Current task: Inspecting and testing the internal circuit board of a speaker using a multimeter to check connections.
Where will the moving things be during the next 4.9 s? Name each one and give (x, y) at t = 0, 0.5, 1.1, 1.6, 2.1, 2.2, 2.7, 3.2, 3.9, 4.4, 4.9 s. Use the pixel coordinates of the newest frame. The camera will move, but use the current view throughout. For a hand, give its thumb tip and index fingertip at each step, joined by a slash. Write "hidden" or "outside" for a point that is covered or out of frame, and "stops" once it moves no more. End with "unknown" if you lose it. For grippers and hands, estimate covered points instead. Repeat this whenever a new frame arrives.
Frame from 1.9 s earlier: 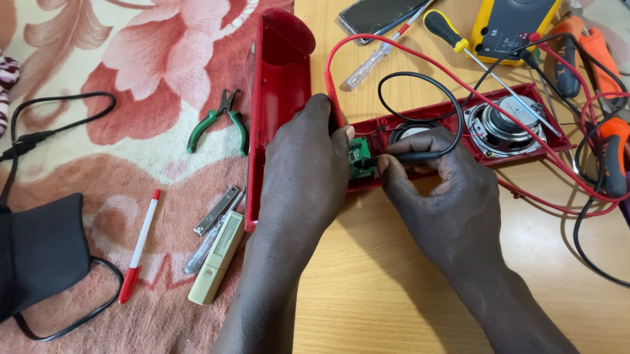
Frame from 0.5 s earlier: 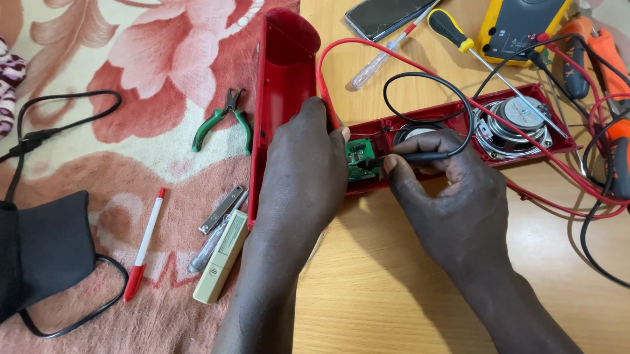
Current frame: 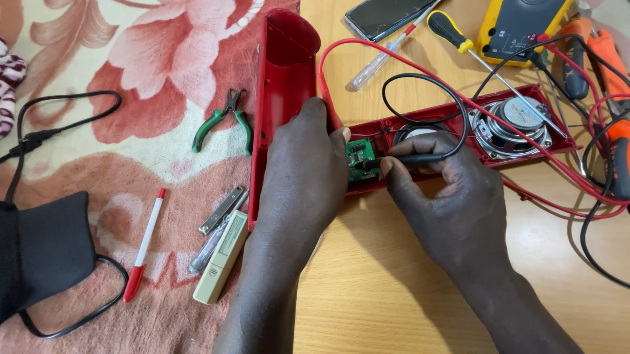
black multimeter probe: (397, 160) (397, 162) (397, 161) (397, 161) (397, 161) (397, 161) (397, 161) (413, 154) stops
right hand: (388, 162)/(394, 153) (388, 165)/(394, 155) (388, 163)/(394, 154) (388, 164)/(394, 154) (388, 164)/(394, 154) (388, 164)/(394, 154) (388, 163)/(394, 153) (409, 155)/(415, 146) (407, 160)/(415, 149) (404, 161)/(408, 150) (405, 162)/(410, 148)

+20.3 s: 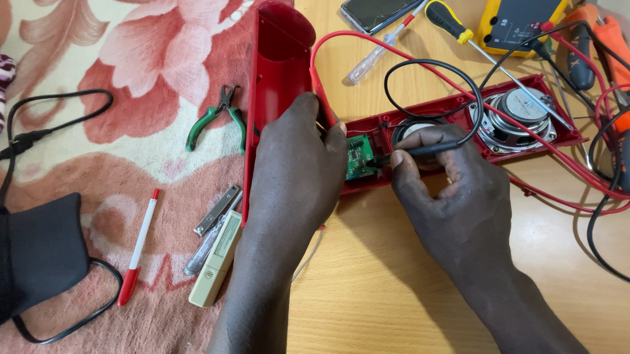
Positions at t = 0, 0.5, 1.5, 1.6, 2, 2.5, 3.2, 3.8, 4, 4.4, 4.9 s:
black multimeter probe: (409, 152) (409, 152) (410, 152) (417, 150) (430, 148) (432, 145) (437, 147) (420, 146) stops
right hand: (401, 155)/(407, 144) (400, 155)/(406, 146) (401, 156)/(408, 144) (408, 152)/(414, 142) (422, 145)/(428, 139) (423, 142)/(426, 137) (428, 141)/(432, 138) (412, 143)/(412, 135) stops

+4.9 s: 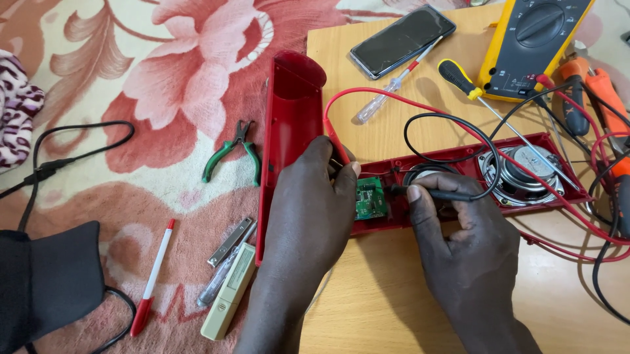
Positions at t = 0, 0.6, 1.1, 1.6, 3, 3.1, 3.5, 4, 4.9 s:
red multimeter probe: (337, 144) (331, 140) (329, 137) (338, 139) (344, 139) (345, 139) (363, 152) (383, 169) (459, 252)
black multimeter probe: (426, 193) (433, 193) (432, 193) (432, 193) (438, 194) (441, 193) (441, 217) (431, 195) (462, 265)
left hand: (352, 162)/(342, 183) (339, 163)/(343, 167) (342, 162)/(341, 169) (351, 158)/(339, 172) (355, 161)/(349, 173) (355, 162)/(354, 171) (369, 172)/(361, 180) (384, 187)/(379, 190) (376, 246)/(373, 174)
right hand: (420, 190)/(421, 183) (425, 189)/(429, 178) (424, 189)/(425, 181) (423, 188)/(426, 180) (431, 189)/(431, 185) (433, 189)/(433, 184) (439, 210)/(422, 196) (416, 194)/(417, 171) (507, 234)/(468, 239)

